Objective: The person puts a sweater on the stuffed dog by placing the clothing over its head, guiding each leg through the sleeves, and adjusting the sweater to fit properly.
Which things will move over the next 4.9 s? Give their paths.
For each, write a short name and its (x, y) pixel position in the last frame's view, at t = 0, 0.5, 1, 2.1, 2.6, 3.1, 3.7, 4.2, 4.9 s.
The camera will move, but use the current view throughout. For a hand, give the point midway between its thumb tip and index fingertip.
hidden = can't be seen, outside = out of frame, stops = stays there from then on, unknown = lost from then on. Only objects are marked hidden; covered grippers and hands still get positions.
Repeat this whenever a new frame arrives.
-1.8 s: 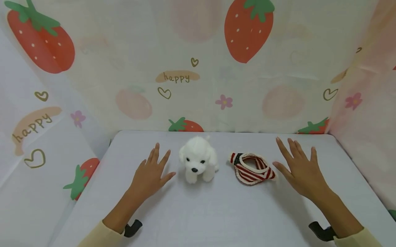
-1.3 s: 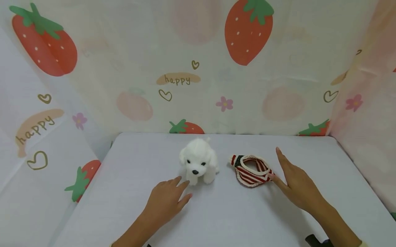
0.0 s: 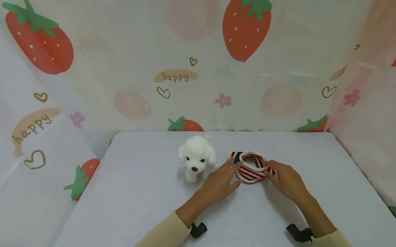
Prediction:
red and white striped sweater: (251, 167) (253, 168) (254, 166) (220, 147) (200, 144) (198, 144) (199, 145) (194, 146) (197, 147)
left hand: (237, 168) (236, 160) (237, 157) (202, 142) (181, 138) (185, 136) (185, 137) (165, 126) (185, 140)
right hand: (257, 165) (258, 166) (262, 159) (233, 137) (213, 133) (206, 134) (203, 153) stops

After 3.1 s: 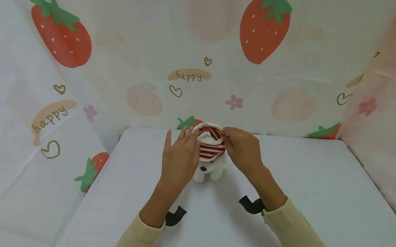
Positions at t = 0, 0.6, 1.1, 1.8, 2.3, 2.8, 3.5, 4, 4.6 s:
red and white striped sweater: (210, 144) (211, 145) (205, 145) (207, 147) (208, 149) (209, 153) (210, 155) stops
left hand: (196, 135) (196, 136) (177, 124) (194, 140) (197, 142) (193, 144) (191, 145) (195, 151) (194, 156)
right hand: (217, 134) (214, 154) (211, 155) (212, 154) (214, 154) (219, 162) (227, 157) (226, 156) (226, 166)

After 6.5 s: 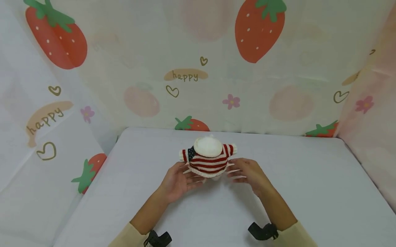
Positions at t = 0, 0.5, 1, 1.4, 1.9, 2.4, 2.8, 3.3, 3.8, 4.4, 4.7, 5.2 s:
white stuffed dog: (209, 156) (209, 156) (208, 155) (210, 159) (210, 158) (212, 159) (212, 161) (212, 160) (212, 158) (213, 161) stops
red and white striped sweater: (208, 163) (208, 163) (208, 167) (210, 173) (209, 174) (212, 174) (213, 176) (212, 175) (212, 172) (212, 180) stops
left hand: (190, 160) (189, 138) (201, 147) (203, 153) (201, 152) (201, 152) (201, 154) (198, 154) (197, 155) (201, 162) (201, 163) (204, 164)
right hand: (227, 157) (222, 143) (211, 148) (214, 150) (216, 148) (219, 151) (219, 154) (220, 153) (219, 155) (216, 166) stops

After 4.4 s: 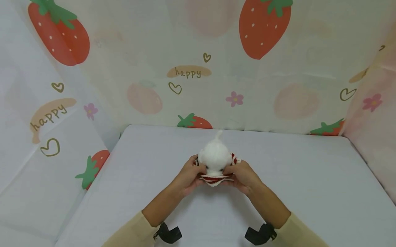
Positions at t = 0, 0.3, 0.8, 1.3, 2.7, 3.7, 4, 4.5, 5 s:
white stuffed dog: (215, 159) (216, 159) (217, 159) (214, 157) (213, 156) (219, 154) (226, 159) (237, 174) (240, 174)
red and white striped sweater: (215, 178) (215, 179) (217, 179) (214, 173) (217, 168) (219, 165) (225, 166) (238, 166) (241, 162)
left hand: (203, 160) (204, 161) (207, 162) (195, 156) (194, 147) (207, 154) (212, 158) (219, 164) (215, 159)
right hand: (219, 164) (219, 162) (218, 165) (228, 156) (228, 158) (224, 152) (232, 156) (242, 164) (248, 163)

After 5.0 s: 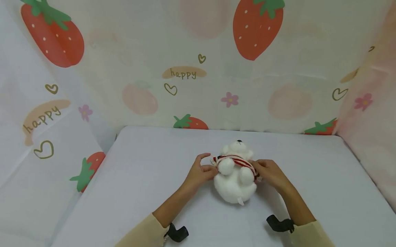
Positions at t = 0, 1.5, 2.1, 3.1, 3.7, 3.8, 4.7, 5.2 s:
red and white striped sweater: (237, 162) (230, 162) (230, 163) (229, 162) (226, 164) (225, 164) (228, 166) (227, 167)
left hand: (211, 159) (227, 169) (225, 170) (212, 155) (216, 157) stops
right hand: (244, 162) (229, 160) (228, 162) (228, 160) (221, 159) (221, 159) (228, 163) (226, 161)

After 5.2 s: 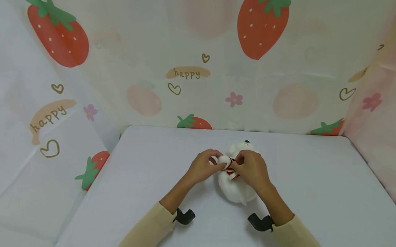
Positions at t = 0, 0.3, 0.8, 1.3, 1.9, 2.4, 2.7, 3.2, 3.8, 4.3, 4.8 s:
red and white striped sweater: (231, 167) (230, 169) (234, 168) (236, 166) (235, 166) (239, 164) (240, 164) (244, 164) (245, 165) (249, 165) (248, 165)
left hand: (221, 160) (220, 158) (222, 162) (224, 164) (221, 160) (230, 161) (232, 161) (234, 161) (241, 163) stops
right hand: (230, 161) (232, 163) (235, 160) (231, 160) (231, 160) (245, 162) (242, 166) (247, 158) (243, 162) (244, 162) (248, 160)

